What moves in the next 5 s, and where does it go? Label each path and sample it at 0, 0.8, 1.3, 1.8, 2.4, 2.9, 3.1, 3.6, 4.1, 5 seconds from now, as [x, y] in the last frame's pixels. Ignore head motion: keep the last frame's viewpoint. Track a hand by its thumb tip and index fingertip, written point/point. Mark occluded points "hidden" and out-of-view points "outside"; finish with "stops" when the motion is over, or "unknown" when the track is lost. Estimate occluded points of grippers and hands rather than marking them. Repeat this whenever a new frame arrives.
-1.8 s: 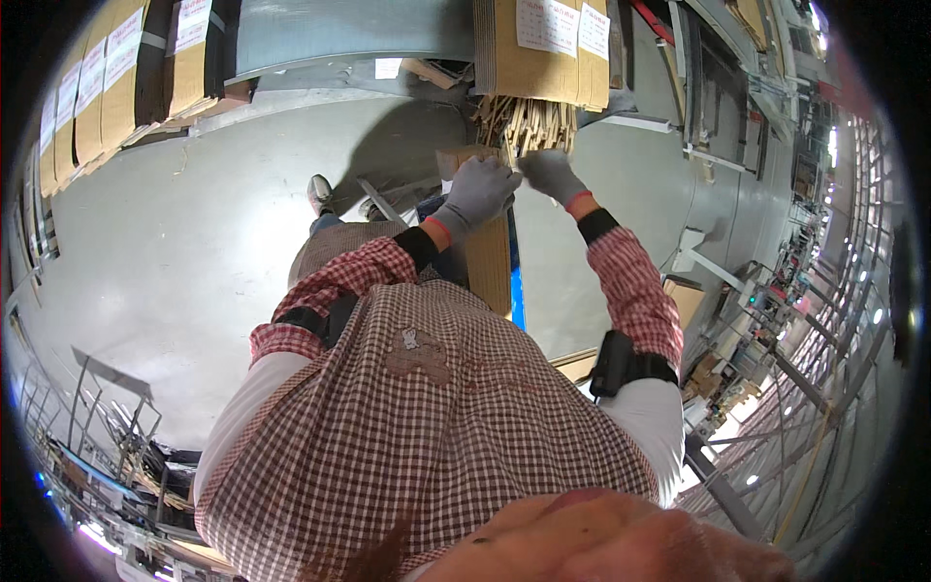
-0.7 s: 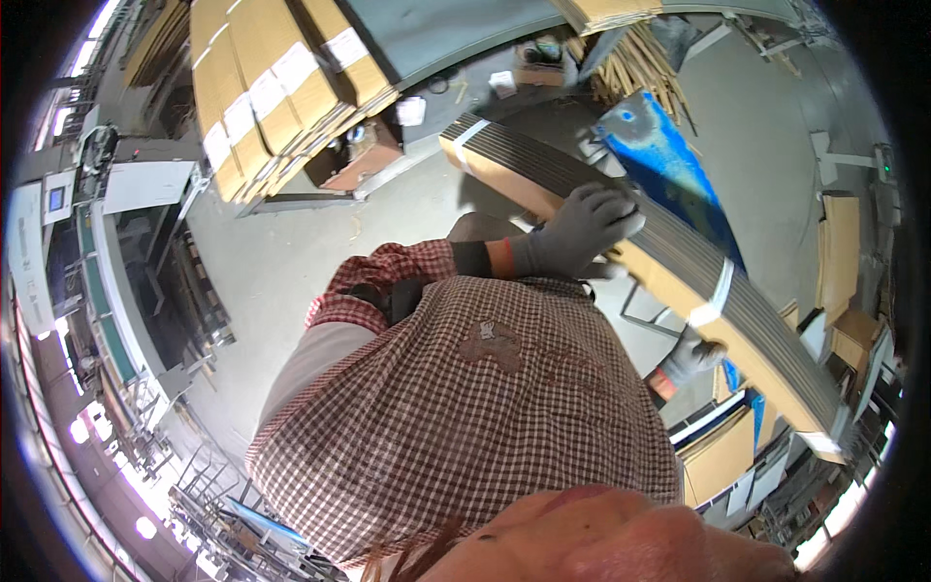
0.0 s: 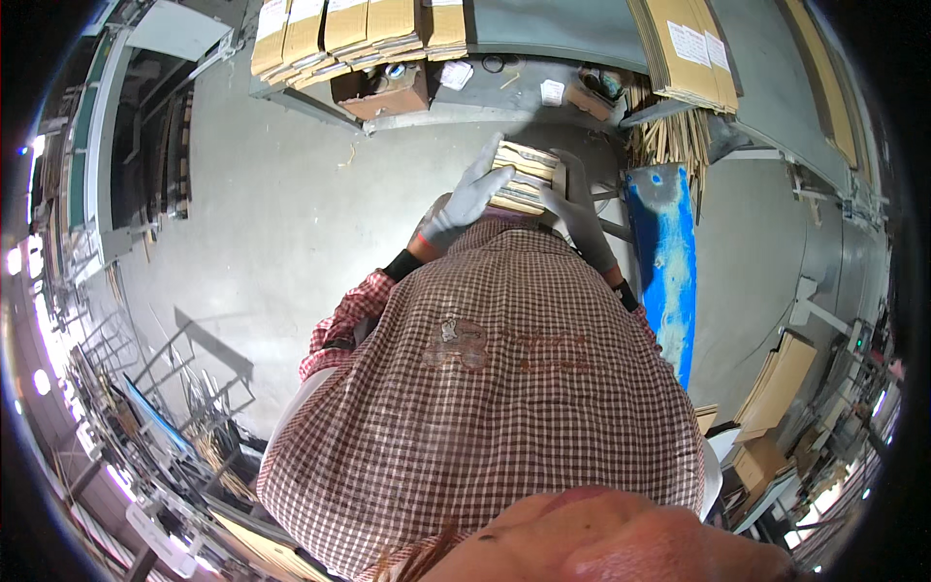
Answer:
taped bundle of long cardboard strips: [524, 178] [511, 205] [490, 198] [505, 176] [478, 163] [488, 162] [468, 154] [464, 154] [505, 104] [676, 91]
roll of white tape: [560, 180] [547, 198] [528, 182] [536, 156] [512, 137] [520, 138] [528, 146] [518, 130] [634, 233] [736, 375]
left hand: [509, 169]/[506, 140] [494, 208]/[472, 172] [475, 200]/[460, 167] [482, 178]/[482, 161] [464, 161]/[469, 141] [481, 168]/[474, 128] [465, 167]/[465, 157] [462, 169]/[461, 163] [605, 229]/[638, 216] [658, 79]/[651, 65]
right hand: [539, 195]/[550, 155] [529, 196]/[517, 168] [525, 194]/[511, 179] [523, 164]/[494, 137] [497, 158]/[481, 128] [511, 146]/[497, 123] [521, 150]/[507, 132] [483, 189]/[491, 131] [534, 85]/[520, 71] [759, 367]/[746, 346]

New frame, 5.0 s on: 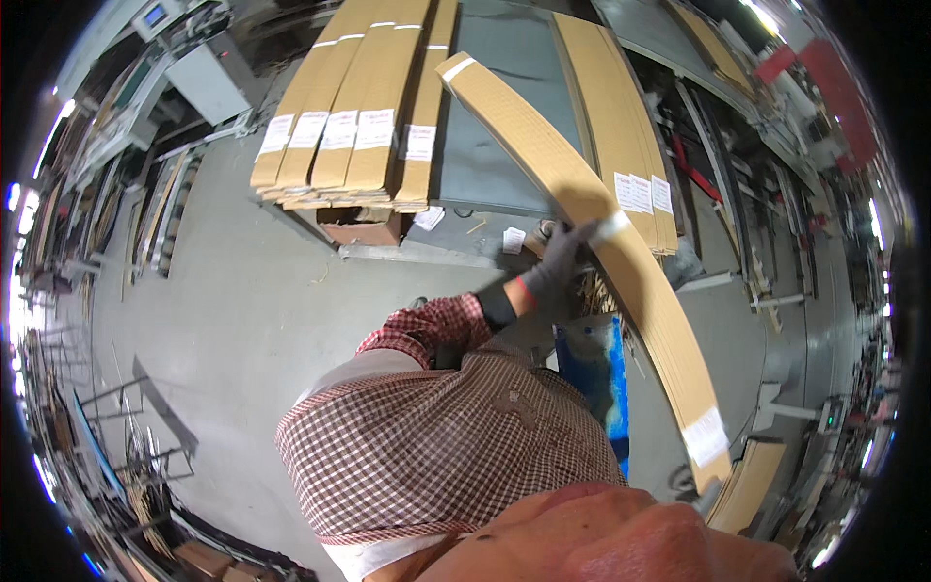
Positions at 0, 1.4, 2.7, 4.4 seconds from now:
taped bundle of long cardboard strips: [611, 233] [562, 234] [595, 339] [610, 336]
roll of white tape: [684, 483] [613, 360] [614, 347] [655, 375]
left hand: [593, 224]/[591, 213] [536, 126]/[529, 108] [561, 218]/[559, 207] [555, 227]/[558, 235]
right hand: [707, 470]/[691, 456] [575, 357]/[606, 338] [572, 348]/[602, 330] [613, 359]/[642, 351]

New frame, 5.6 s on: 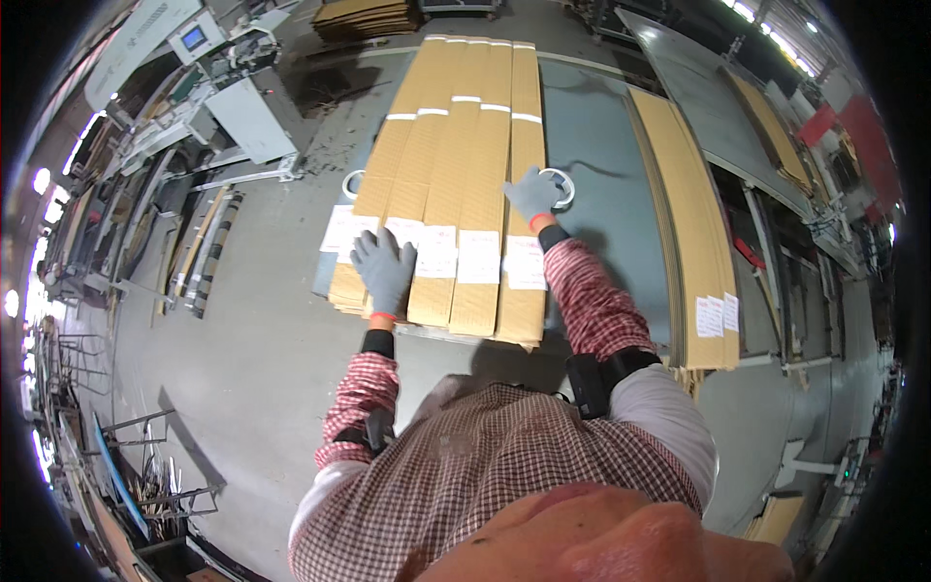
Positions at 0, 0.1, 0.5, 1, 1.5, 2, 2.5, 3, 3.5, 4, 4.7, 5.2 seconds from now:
roll of white tape: [554, 188] [552, 187] [549, 216] hidden hidden hidden [700, 418] [678, 400] [652, 380] [664, 443] [631, 407] [662, 406]
bundle of long cardboard strips with label: [679, 215] [679, 215] [679, 215] [679, 215] [650, 234] [646, 251] [645, 253] [647, 269] [656, 275] [656, 337] [674, 349] [629, 288]
stack of long cardboard strips with label: [695, 215] [695, 215] [695, 215] [695, 215] [698, 250] [736, 308] stops
stack of long cardboard strips with label: [710, 215] [710, 215] [710, 215] [727, 240] [738, 264] [767, 329] stops
left hand: [407, 246]/[379, 230] [410, 247]/[383, 232] [395, 247]/[373, 235] [632, 318]/[638, 308] [667, 315]/[654, 309] [661, 314]/[643, 307] [651, 320]/[623, 305] [660, 323]/[634, 300] [659, 324]/[638, 298] [649, 424]/[624, 406] [635, 416]/[643, 384] [608, 387]/[616, 378]
right hand: [515, 185]/[537, 177] [510, 188]/[536, 177] [534, 216]/[544, 203] [739, 315]/[741, 313] [714, 319]/[715, 315] [655, 489]/[654, 488] [683, 411]/[685, 404] [690, 350]/[693, 340] [672, 356]/[666, 361] [647, 450]/[647, 446] [692, 423]/[679, 410] [648, 397]/[665, 381]

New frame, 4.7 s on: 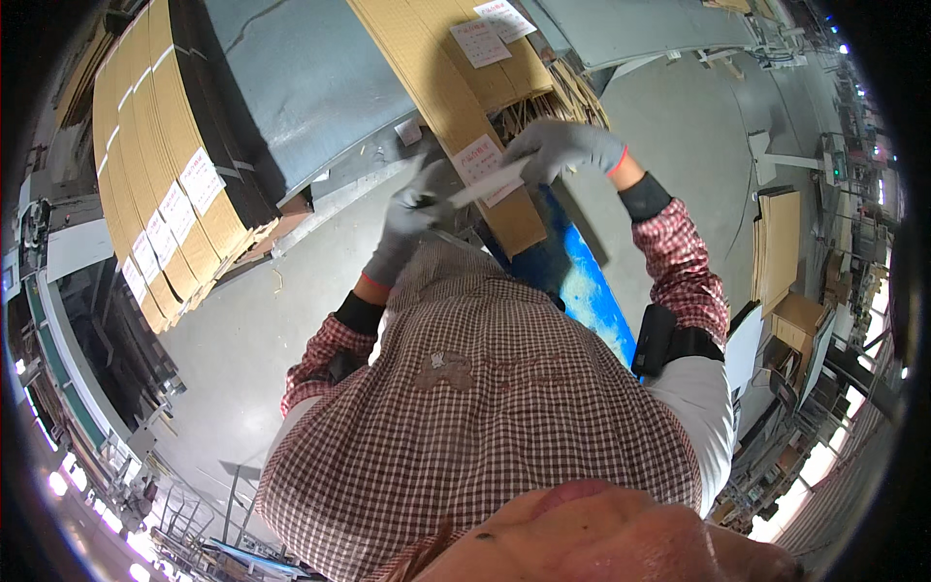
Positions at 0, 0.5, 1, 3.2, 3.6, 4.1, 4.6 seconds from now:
roll of white tape: [433, 201] [482, 174] [529, 150] [563, 163] [443, 220] [544, 163] [566, 130]
bundle of long cardboard strips with label: [444, 102] [409, 65] [428, 48] [476, 138] [490, 149] [472, 139] [479, 134]
left hand: [443, 209]/[436, 165] [459, 172]/[463, 156] [520, 164]/[507, 148] [492, 198]/[497, 189] [448, 226]/[455, 210] [545, 181]/[543, 179] [496, 131]/[464, 132]
right hand: [533, 176]/[506, 168] [474, 167]/[489, 137] [517, 165]/[520, 142] [521, 164]/[533, 136] [497, 209]/[524, 165] [541, 172]/[538, 173] [566, 147]/[558, 133]

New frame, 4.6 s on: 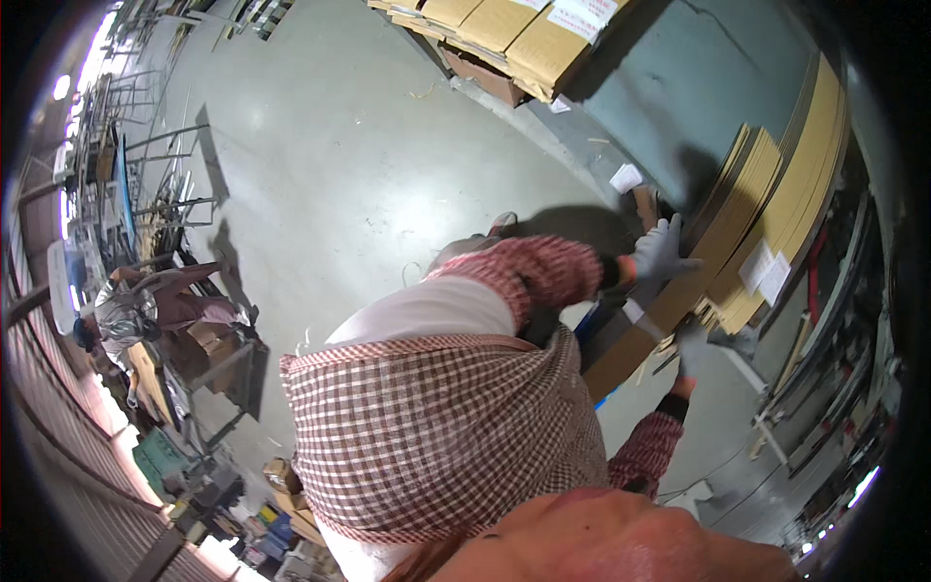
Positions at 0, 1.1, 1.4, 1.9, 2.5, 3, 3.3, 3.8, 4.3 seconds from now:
roll of white tape: [687, 335] [588, 282] [598, 295] [664, 367] [669, 345] [674, 357] [625, 395] hidden hidden
bundle of long cardboard strips with label: [684, 276] [616, 351] [601, 363] [588, 374] [616, 365] [616, 365] [610, 371] [506, 401] [455, 469]
left hand: [688, 290]/[675, 256] [596, 302]/[614, 283] [605, 310]/[605, 309] [647, 358]/[662, 346] [661, 347]/[679, 335] [649, 323]/[659, 312] [638, 328]/[673, 316] [535, 375]/[548, 393] [466, 382]/[520, 389]
right hand: [672, 340]/[681, 328] [658, 362]/[659, 353] [654, 322]/[672, 315] [621, 326]/[651, 325] [662, 345]/[659, 340] [665, 347]/[668, 350] [596, 374]/[628, 380] [459, 451]/[471, 444] [441, 445]/[461, 453]

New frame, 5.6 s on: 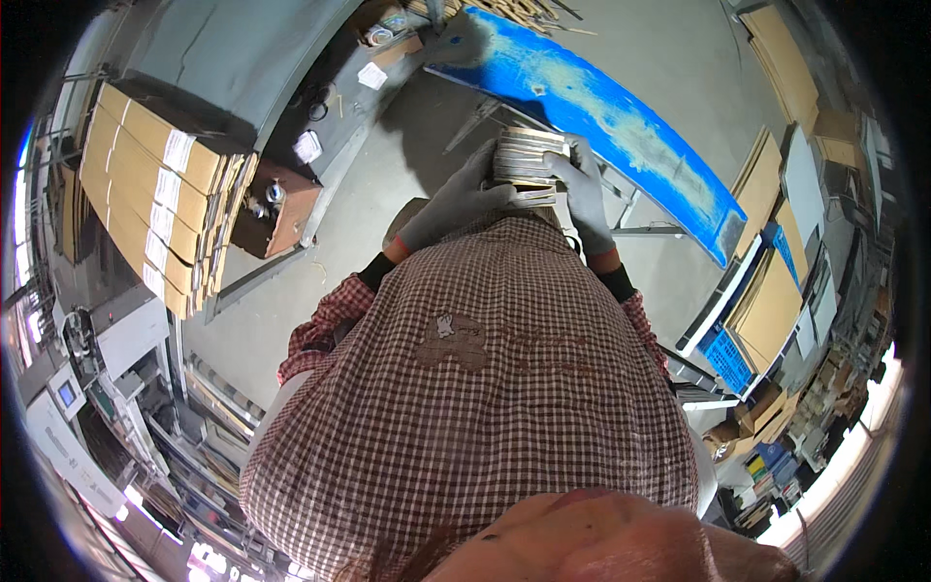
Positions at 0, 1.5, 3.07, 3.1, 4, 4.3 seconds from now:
roll of white tape: [573, 154] [542, 160] [548, 178] [545, 175] [521, 158] [533, 138]
bundle of long cardboard strips with label: [529, 166] [500, 157] [502, 178] [498, 179] [483, 163] [496, 151]
left hand: [508, 186]/[501, 138] [479, 166]/[482, 128] [490, 168]/[491, 128] [488, 164]/[489, 125] [474, 149]/[474, 118] [501, 162]/[504, 145]
right hand: [547, 155]/[552, 138] [518, 178]/[524, 138] [520, 187]/[530, 149] [521, 183]/[530, 147] [512, 172]/[516, 136] [486, 171]/[487, 130]

